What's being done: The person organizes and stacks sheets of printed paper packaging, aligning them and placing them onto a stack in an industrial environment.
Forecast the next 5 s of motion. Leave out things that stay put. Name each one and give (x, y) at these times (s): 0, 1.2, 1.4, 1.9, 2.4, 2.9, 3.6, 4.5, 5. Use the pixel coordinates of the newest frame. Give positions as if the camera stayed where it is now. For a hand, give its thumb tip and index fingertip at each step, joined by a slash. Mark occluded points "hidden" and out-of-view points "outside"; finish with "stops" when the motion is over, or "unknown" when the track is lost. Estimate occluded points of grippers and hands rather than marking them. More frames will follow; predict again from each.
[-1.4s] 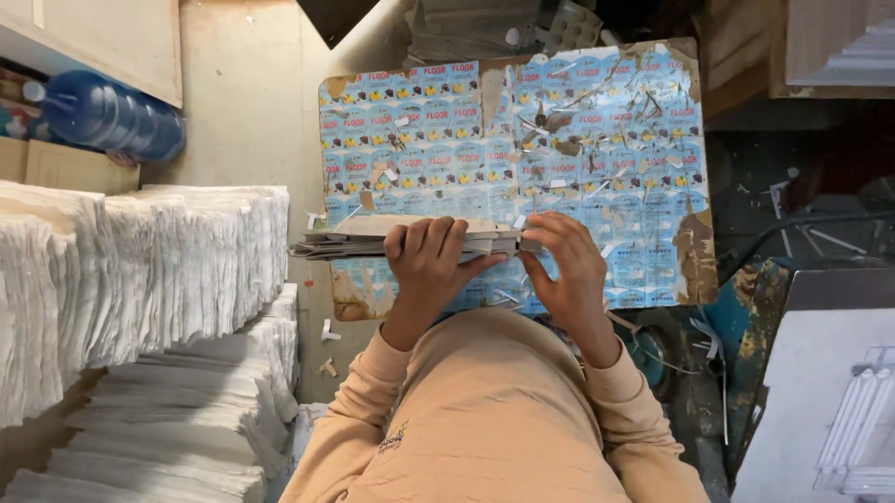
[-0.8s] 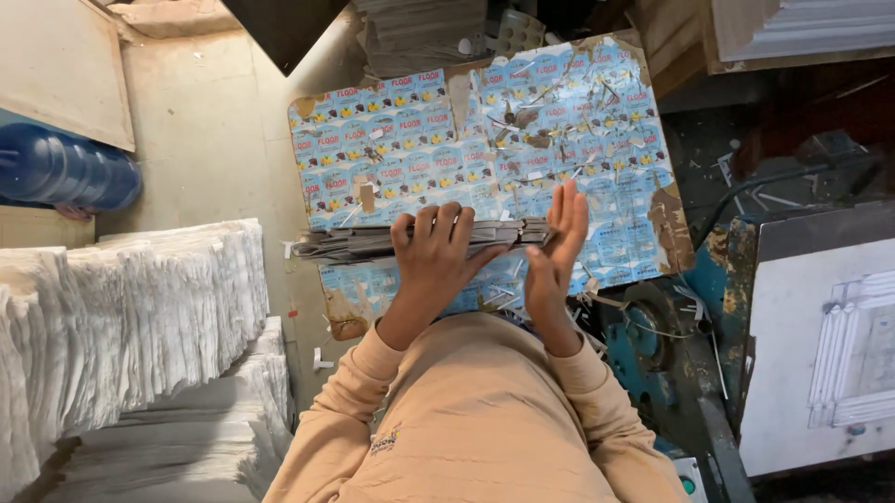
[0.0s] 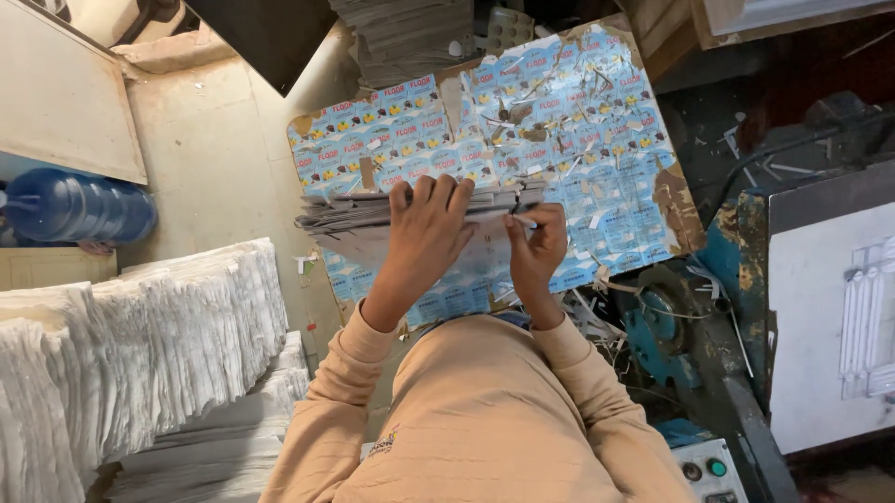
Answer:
stack of die-cut printed packaging sheets: (420, 218) (421, 215) (420, 210) (417, 181) (418, 190) (417, 185) (413, 179) (426, 211) (422, 216)
left hand: (477, 243)/(470, 185) (475, 210)/(462, 183) (475, 208)/(464, 178) (481, 178)/(468, 145) (480, 176)/(465, 145) (472, 169)/(458, 137) (470, 165)/(453, 131) (482, 202)/(458, 172) (500, 214)/(473, 158)
right hand: (507, 217)/(522, 220) (516, 206)/(516, 203) (515, 217)/(520, 206) (519, 197)/(520, 191) (526, 169)/(529, 169) (508, 169)/(516, 175) (507, 163)/(515, 168) (517, 203)/(566, 149) (538, 183)/(524, 141)

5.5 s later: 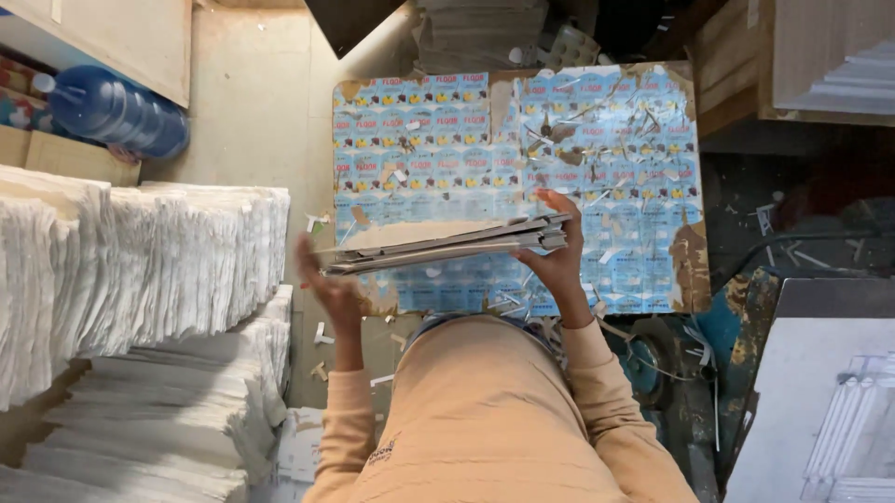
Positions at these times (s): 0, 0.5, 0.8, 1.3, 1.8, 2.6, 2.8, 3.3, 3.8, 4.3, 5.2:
stack of die-cut printed packaging sheets: (441, 243) (464, 220) (473, 229) (462, 231) (468, 223) (477, 240) (479, 251) (468, 236) (481, 231) (482, 234) (482, 241)
left hand: (346, 275)/(304, 242) (403, 236)/(377, 215) (410, 241)/(382, 221) (473, 317)/(424, 283) (518, 247)/(507, 220) (516, 242)/(513, 228) (505, 257)/(514, 245) (558, 268)/(561, 223) (551, 245)/(563, 215) (555, 244)/(565, 217) (558, 258)/(564, 231)
right hand: (514, 253)/(552, 197) (535, 236)/(560, 214) (539, 247)/(560, 225) (535, 251)/(550, 235) (586, 256)/(610, 240) (601, 218)/(609, 211) (613, 217)/(621, 208) (565, 259)/(576, 237) (566, 243)/(580, 241) (572, 249)/(588, 235) (580, 259)/(577, 252)

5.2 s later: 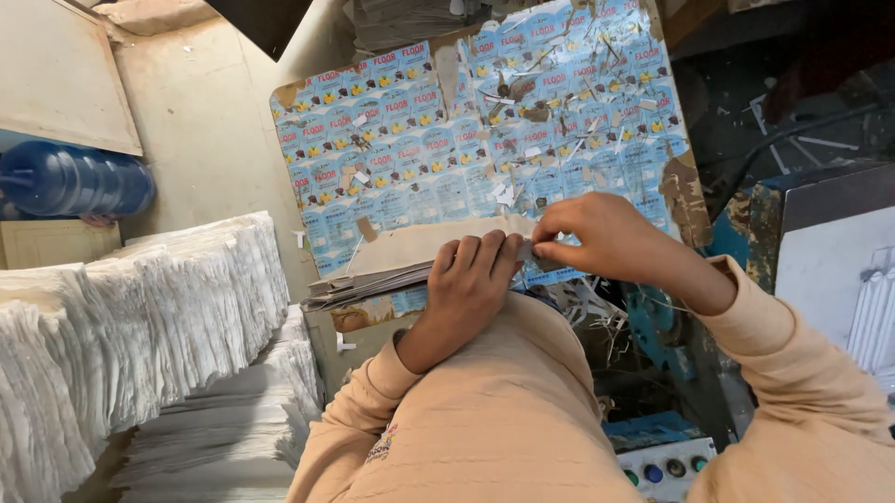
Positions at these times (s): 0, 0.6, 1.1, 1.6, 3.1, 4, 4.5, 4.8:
stack of die-cut printed packaging sheets: (431, 260) (436, 255) (435, 255) (435, 248) (443, 232) (459, 258) (483, 227) (465, 221)
left hand: (514, 260)/(513, 232) (513, 274)/(526, 249) (502, 272)/(504, 263) (509, 273)/(510, 260) (517, 261)/(515, 256) (372, 305)/(309, 254) (402, 248)/(370, 236) (390, 243)/(360, 228)
right hand: (539, 254)/(536, 245) (548, 245)/(557, 249) (549, 264)/(562, 257) (544, 241)/(554, 236) (588, 156)/(585, 121) (535, 248)/(563, 196) (559, 230)/(572, 233) (516, 291)/(595, 226)

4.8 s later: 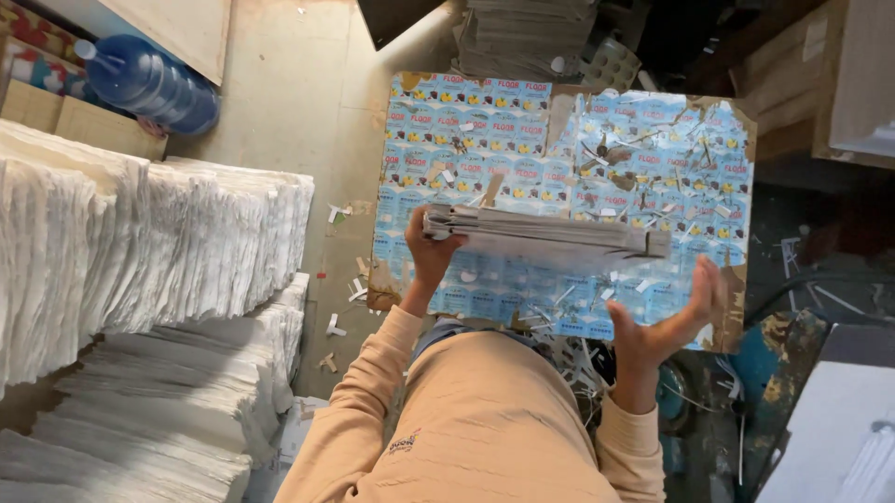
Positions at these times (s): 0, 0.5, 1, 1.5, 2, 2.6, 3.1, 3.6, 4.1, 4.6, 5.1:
stack of die-cut printed packaging sheets: (543, 238) (537, 240) (531, 241) (521, 236) (515, 236) (502, 236) (516, 238) (521, 234) (524, 241) (519, 242) (518, 246)
long L-shaped paper offcut strip: hidden hidden hidden (309, 157) (345, 262) (386, 379) stops
left hand: (468, 235)/(442, 213) (506, 266)/(474, 233) (556, 235)/(553, 231) (254, 145)/(264, 137) (463, 217)/(454, 171) (441, 188)/(444, 175) (458, 213)/(446, 209) (428, 179)/(413, 208) (376, 187)/(334, 158) (453, 223)/(430, 211) (443, 245)/(435, 228)
right hand: (606, 303)/(697, 267) (569, 257)/(599, 244) (565, 265)/(594, 245) (565, 261)/(600, 252) (551, 271)/(592, 235) (523, 237)/(546, 218) (518, 235)/(545, 218) (516, 239)/(541, 228) (518, 243)/(542, 229) stops

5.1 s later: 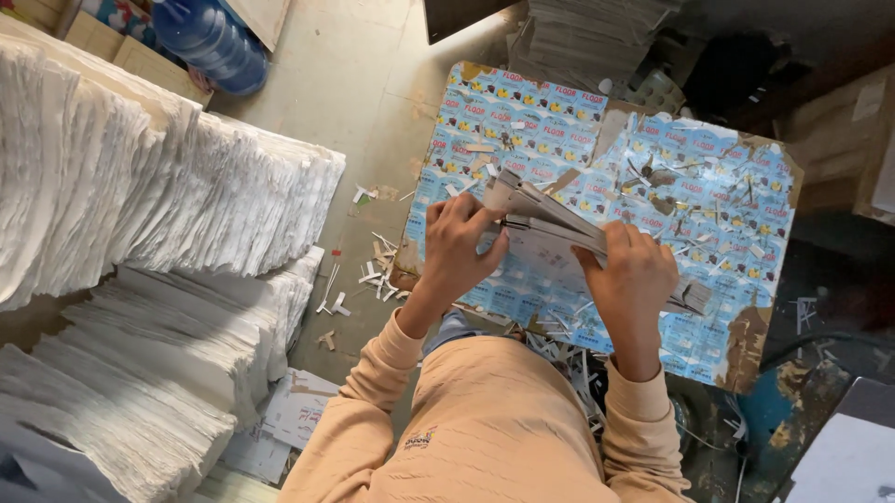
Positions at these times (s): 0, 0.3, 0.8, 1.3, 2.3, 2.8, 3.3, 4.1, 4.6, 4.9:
stack of die-cut printed packaging sheets: (580, 249) (586, 252) (586, 254) (588, 249) (592, 264) (586, 267) (580, 262) (574, 278) (589, 252) (574, 235)
thin white paper offcut strip: hidden hidden hidden hidden hidden hidden (495, 200) (535, 242) (500, 188) (480, 150)
left hand: (506, 233)/(502, 216) (498, 226)/(494, 224) (489, 226)/(483, 220) (483, 223)/(485, 227) (512, 239)/(514, 234) (511, 230)/(515, 226) (487, 193)/(493, 194) (517, 214)/(516, 222) (478, 171)/(482, 174) (497, 197)/(494, 191)
right hand: (574, 250)/(607, 236) (569, 256)/(604, 243) (569, 261)/(598, 252) (572, 264)/(594, 255) (570, 270)/(598, 260) (565, 271)/(593, 262) (563, 270)/(594, 248) (566, 299)/(593, 283) (593, 291)/(610, 271) (590, 282)/(595, 263)

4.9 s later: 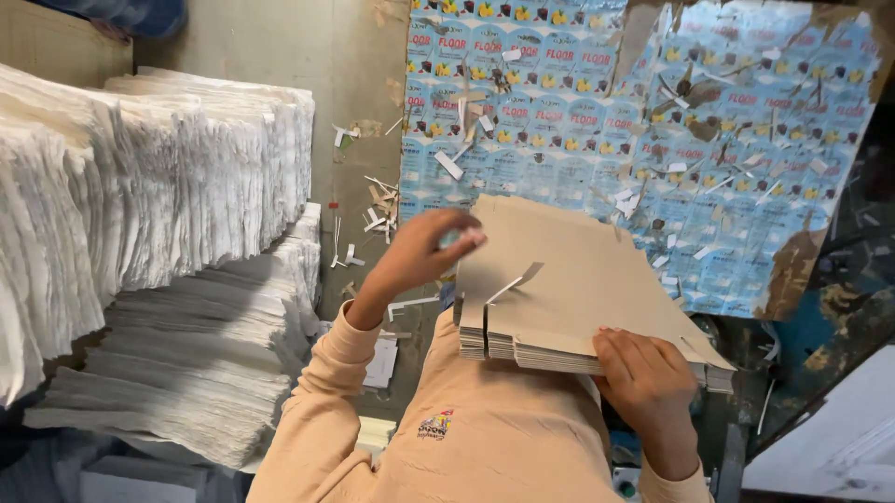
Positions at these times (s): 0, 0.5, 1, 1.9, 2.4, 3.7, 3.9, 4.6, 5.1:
stack of die-cut printed packaging sheets: (576, 291) (582, 258) (585, 254) (577, 309) (578, 325) (808, 53) outside (801, 57) (731, 186)
thin white paper offcut strip: (452, 149) (389, 68) (389, 68) hidden hidden hidden hidden hidden hidden
left hand: (480, 244)/(475, 227) (380, 145)/(397, 163) (485, 207)/(488, 189) (543, 323)/(546, 307) (482, 354)/(438, 295) (683, 54)/outside (710, 9)/outside (680, 34)/(662, 18) (630, 150)/(628, 142)
right hand: (596, 353)/(601, 335) (601, 320)/(612, 304) (605, 293)/(625, 281) (678, 314)/(738, 289) (688, 338)/(714, 311) (892, 109)/outside outside outside (825, 213)/(818, 201)

